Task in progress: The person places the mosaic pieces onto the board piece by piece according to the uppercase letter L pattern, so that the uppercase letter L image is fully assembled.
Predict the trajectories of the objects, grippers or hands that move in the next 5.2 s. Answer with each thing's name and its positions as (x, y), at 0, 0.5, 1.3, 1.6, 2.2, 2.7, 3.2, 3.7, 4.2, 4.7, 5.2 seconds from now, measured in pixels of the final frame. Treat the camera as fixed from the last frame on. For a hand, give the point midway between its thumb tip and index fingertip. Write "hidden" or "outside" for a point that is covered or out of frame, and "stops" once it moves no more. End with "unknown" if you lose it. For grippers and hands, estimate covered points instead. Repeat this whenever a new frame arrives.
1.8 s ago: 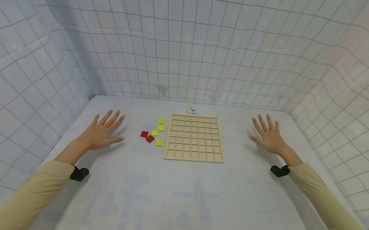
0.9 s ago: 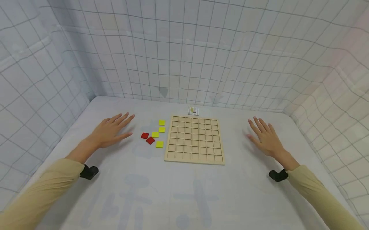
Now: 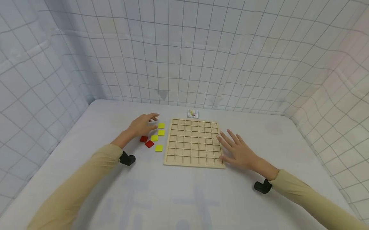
yellow square tile: (161, 126) (161, 126) (162, 125) (161, 123) (170, 124) (183, 126) (188, 126) stops
left hand: (152, 121) (155, 125) (156, 125) (155, 124) (165, 125) (176, 126) (181, 126) (182, 127) (183, 127) (173, 123) (158, 127)

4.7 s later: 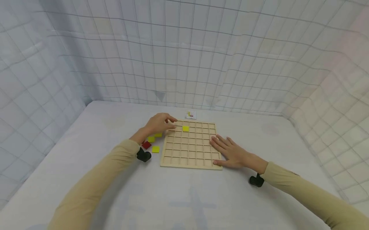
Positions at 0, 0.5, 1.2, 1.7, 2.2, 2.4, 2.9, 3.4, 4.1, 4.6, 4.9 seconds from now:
yellow square tile: (159, 135) (159, 135) (159, 134) (159, 132) (167, 128) (173, 127) (183, 132) (186, 133) stops
left hand: (171, 124) (155, 128) (153, 134) (154, 133) (163, 129) (167, 128) (178, 131) stops

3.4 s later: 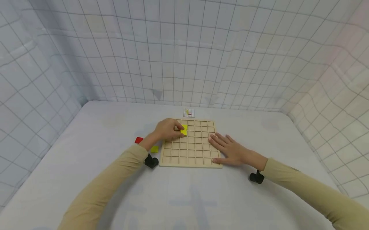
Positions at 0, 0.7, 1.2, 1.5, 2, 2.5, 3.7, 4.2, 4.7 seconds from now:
yellow square tile: (149, 139) (149, 139) (149, 139) (149, 139) (149, 139) (149, 139) (150, 139) (150, 136) (159, 133)
left hand: (178, 132) (179, 132) (179, 131) (177, 131) (157, 129) (145, 136) (143, 139) (144, 138) (154, 134)

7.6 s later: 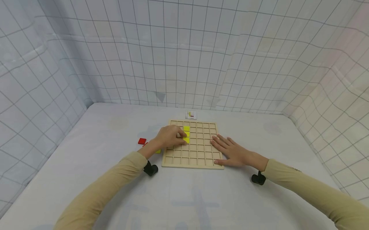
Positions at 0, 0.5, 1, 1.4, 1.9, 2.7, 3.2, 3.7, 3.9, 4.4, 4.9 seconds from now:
yellow square tile: (159, 151) (159, 151) (159, 151) (159, 151) (157, 149) (159, 147) (169, 144) (180, 145) (183, 146) (186, 147) (186, 147)
left hand: (181, 140) (167, 136) (152, 143) (150, 146) (153, 150) (155, 149) (165, 145) (176, 146) (178, 146) (181, 147) (181, 147)

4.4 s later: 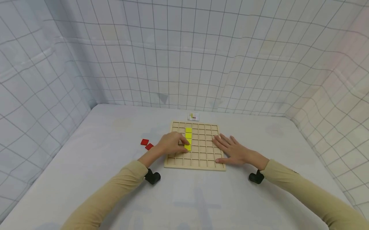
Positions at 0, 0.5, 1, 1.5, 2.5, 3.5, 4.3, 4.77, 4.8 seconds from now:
red square tile: (145, 142) (145, 142) (145, 142) (145, 142) (145, 142) (145, 142) (149, 138) (166, 139) (168, 138)
left hand: (183, 148) (184, 148) (182, 144) (166, 138) (134, 136) (140, 143) (143, 139) (161, 139) (163, 140)

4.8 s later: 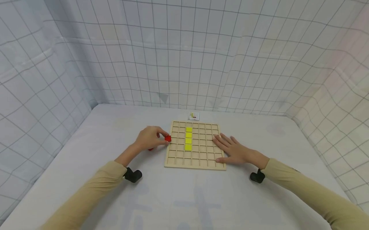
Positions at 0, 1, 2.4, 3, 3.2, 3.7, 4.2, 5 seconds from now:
red square tile: (168, 138) (194, 145) stops
left hand: (163, 139) (189, 146) (180, 139) (157, 137) (149, 139) (144, 147) (145, 149) (149, 147)

